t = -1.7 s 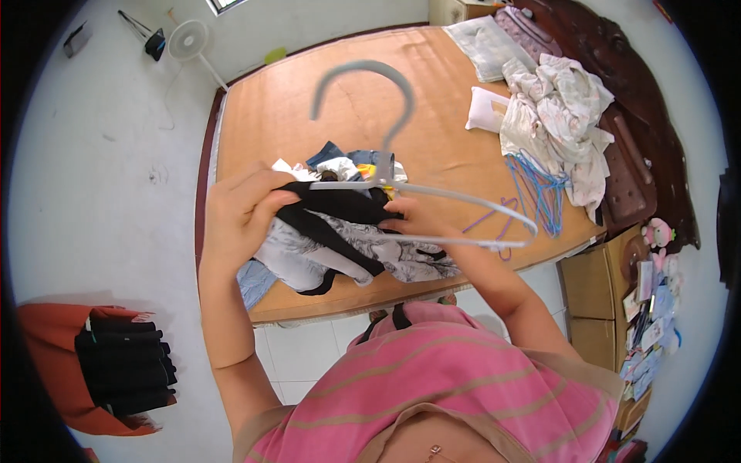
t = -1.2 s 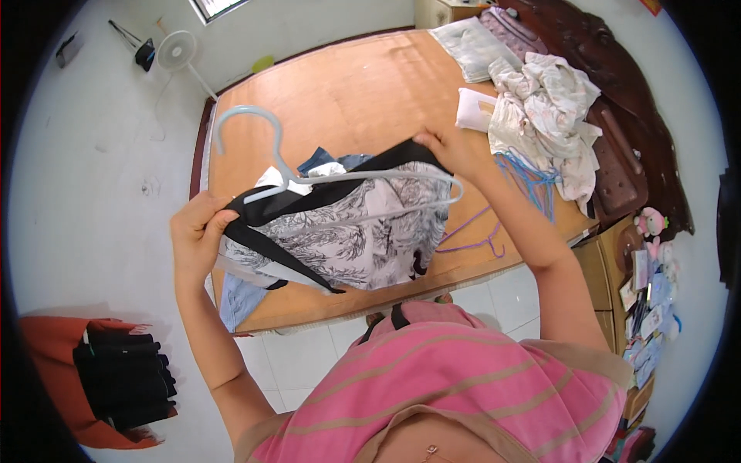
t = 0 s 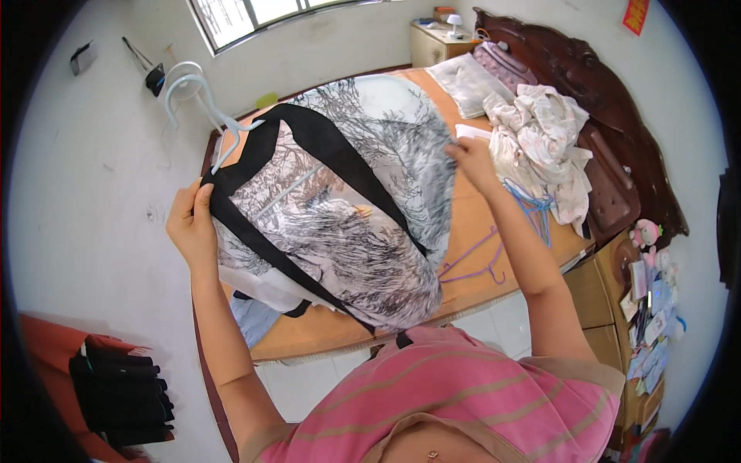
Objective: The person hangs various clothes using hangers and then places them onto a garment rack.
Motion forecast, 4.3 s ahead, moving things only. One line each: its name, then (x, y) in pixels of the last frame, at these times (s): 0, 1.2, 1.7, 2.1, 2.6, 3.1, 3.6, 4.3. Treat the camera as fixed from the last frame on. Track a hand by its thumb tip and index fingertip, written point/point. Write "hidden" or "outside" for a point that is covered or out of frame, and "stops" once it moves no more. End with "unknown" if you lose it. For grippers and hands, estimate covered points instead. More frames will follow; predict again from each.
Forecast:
grey patterned cardigan with black trim: (336, 208) (431, 142) (453, 245) (449, 169) (403, 90) (417, 160) stops
pale grey plastic hanger: (241, 131) (447, 50) (504, 167) (438, 88) (423, 109) (436, 226) (437, 232) hidden
blue denim shorts: (347, 219) (347, 219) (347, 219) (347, 219) (347, 219) (347, 219) (353, 219) (425, 226)
white T-shirt with lettering: hidden hidden (330, 215) (330, 215) (330, 215) (330, 215) (330, 215) (402, 260)
left hand: (207, 188)/(203, 184) (349, 203)/(346, 197) (384, 307)/(379, 305) (403, 339)/(398, 341) (393, 326)/(391, 328) (367, 275)/(357, 258) (356, 260)/(349, 251) (430, 254)/(427, 243)
right hand: (440, 152)/(445, 153) outside/(467, 1) (514, 150)/(507, 154) (442, 87)/(439, 85) (430, 99)/(421, 97) (436, 209)/(431, 205) (476, 283)/(477, 276) (414, 234)/(403, 243)

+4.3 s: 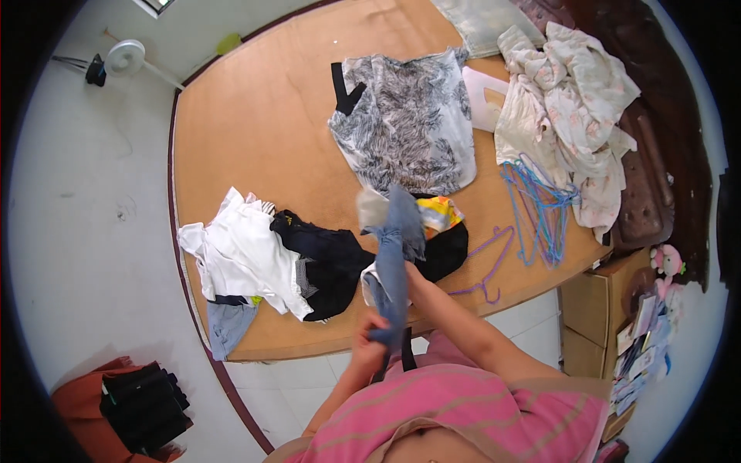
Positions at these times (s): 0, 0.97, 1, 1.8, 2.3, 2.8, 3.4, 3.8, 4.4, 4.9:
blue denim shorts: (396, 255) (333, 306) (341, 301) (355, 298) (345, 296) (339, 314) (405, 301) (397, 284) (409, 299) (414, 299)
white T-shirt with lettering: (370, 284) hidden hidden hidden (446, 270) stops
left hand: (384, 342)/(381, 329) (181, 344)/(171, 330) (195, 333)/(189, 321) (345, 320)/(349, 300) (276, 319)/(277, 297) (271, 321)/(274, 296) (377, 329)/(379, 321) (331, 290)/(339, 279) (352, 304)/(348, 301) (364, 305)/(357, 302)
right hand: (386, 254)/(372, 263) (377, 280)/(356, 288) (382, 277)/(362, 285) (385, 288)/(356, 292) (409, 300)/(416, 284) (385, 294)/(384, 286) (430, 303)/(422, 301) (474, 270)/(469, 266) (508, 249)/(516, 246) (520, 251)/(520, 251)

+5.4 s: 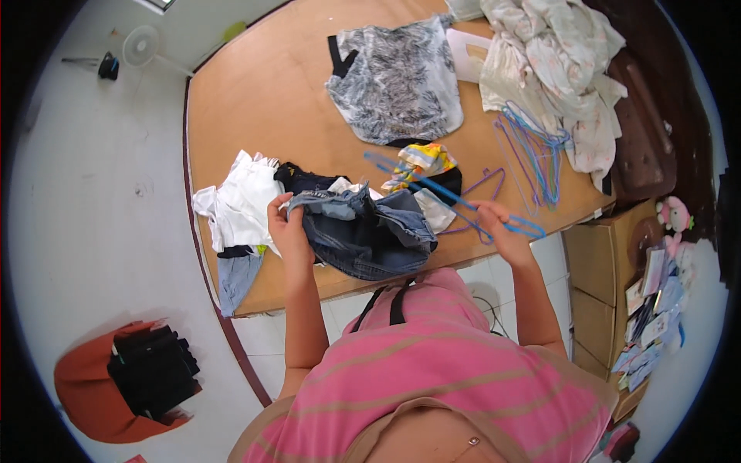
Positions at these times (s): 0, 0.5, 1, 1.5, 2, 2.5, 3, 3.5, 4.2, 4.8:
blue denim shorts: (361, 231) (337, 207) (337, 116) (361, 107) (397, 128) (355, 194) (350, 101) (386, 93) (414, 96) (431, 121)
bright blue hanger: (457, 199) (381, 242) (388, 285) (418, 157) (425, 138) (347, 143) outside outside outside outside
left hand: (300, 204)/(291, 195) (309, 241)/(299, 225) (302, 224)/(273, 218) (316, 254)/(307, 261) (321, 267)/(310, 271) (266, 242)/(243, 237) (259, 219)/(261, 214) (265, 222)/(269, 213) (396, 255)/(368, 201) (339, 215)/(338, 211)
right hand: (481, 211)/(472, 208) (354, 248)/(345, 249) (320, 299)/(304, 288) (366, 136)/(344, 134) (358, 138)/(351, 130) (276, 193)/(293, 203) (220, 18)/(260, 32) outside outside outside

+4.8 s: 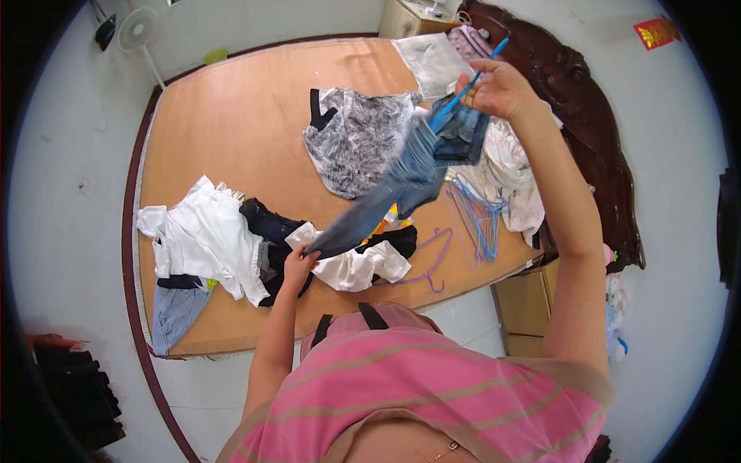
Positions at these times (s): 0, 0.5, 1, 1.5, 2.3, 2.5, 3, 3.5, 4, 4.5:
blue denim shorts: (405, 179) (390, 91) (333, 163) stops
bright blue hanger: (469, 83) (409, 59) (341, 214) stops
white T-shirt with lettering: (353, 264) (353, 264) (353, 264) (343, 265) (341, 264) (342, 262) (368, 248) (363, 281) (346, 296) (357, 273)
left hand: (315, 253)/(312, 250) (308, 306)/(308, 305) (316, 316)/(316, 316) (332, 280)/(328, 282) (348, 302)/(349, 294) (340, 299)/(343, 298) (351, 262)/(360, 253) (354, 304)/(335, 275) (319, 287)/(321, 271) (303, 262)/(308, 264)
right hand: (465, 61)/(456, 72) (404, 65)/(398, 54) (361, 257)/(360, 254) (389, 283)/(388, 275) (369, 288)/(368, 283) (367, 282)/(366, 283) (366, 289)/(358, 291) (379, 282)/(373, 272) (358, 299)/(352, 282) (398, 239)/(383, 246)

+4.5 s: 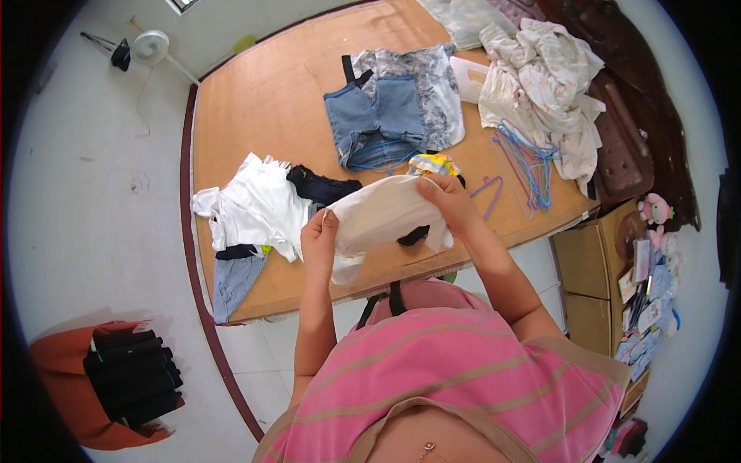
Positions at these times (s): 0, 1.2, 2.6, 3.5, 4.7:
white T-shirt with lettering: (382, 218) (382, 237) (441, 203) (408, 197) (423, 147)
thin lavender-blue hanger: hidden hidden (505, 180) (461, 159) (459, 127)
left hand: (334, 212)/(341, 214) (340, 240)/(342, 232) (402, 210)/(400, 208) (375, 188)/(374, 180) (384, 235)/(377, 219)
right hand: (420, 180)/(409, 190) (414, 199)/(410, 205) (511, 219)/(514, 221) (504, 209)/(500, 205) (438, 112)/(436, 122)

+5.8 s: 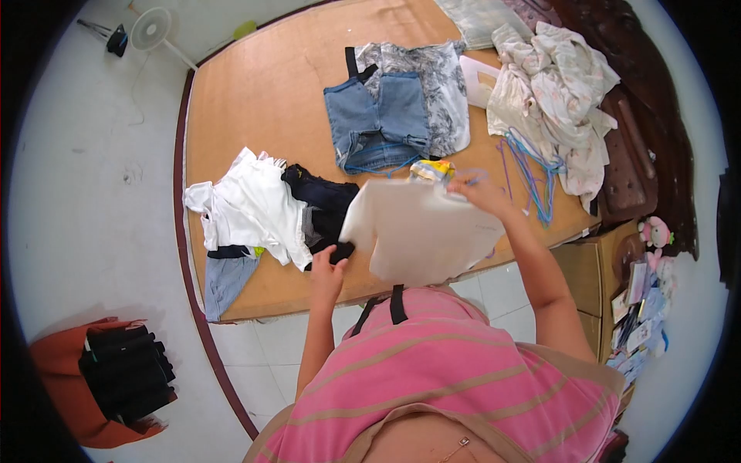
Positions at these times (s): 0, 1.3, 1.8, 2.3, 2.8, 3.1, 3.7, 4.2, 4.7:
grey patterned cardigan with black trim: (438, 87) (438, 87) (438, 72) (435, 70) (401, 127) (454, 148) (481, 266) (468, 402) outside
pale grey plastic hanger: hidden (392, 142) (419, 152) (433, 183) (459, 96) (543, 101) (545, 334) (520, 453) outside
blue denim shorts: (376, 122) (367, 158) (365, 143) (376, 169) (363, 113) (371, 76) (480, 178) (539, 366) (543, 453)
bright blue hanger: (391, 172) (378, 138) (406, 137) (426, 171) (439, 81) (535, 81) (545, 338) outside outside
white T-shirt with lettering: (419, 229) (384, 113) (395, 102) (410, 123) (421, 77) (469, 156) (541, 402) (535, 460) outside
thin lavender-blue hanger: (469, 182) (396, 137) (411, 135) (428, 168) (456, 89) (561, 70) (561, 320) hidden hidden
yellow striped garment: (432, 170) (432, 170) (433, 211) (417, 237) (410, 231) (405, 219) (396, 195) stops
left hand: (343, 262)/(333, 248) (378, 264)/(374, 256) (408, 269)/(415, 264) (374, 291)/(376, 291) (379, 271)/(380, 265) (398, 239)/(401, 230) (456, 348)/(472, 344) (502, 458)/(505, 450) outside
right hand: (450, 187)/(452, 190) (396, 137)/(395, 136) (416, 135)/(417, 135) (432, 165)/(432, 165) (456, 93)/(456, 86) (530, 105)/(538, 99) (531, 339)/(541, 333) (470, 434)/(488, 420) outside

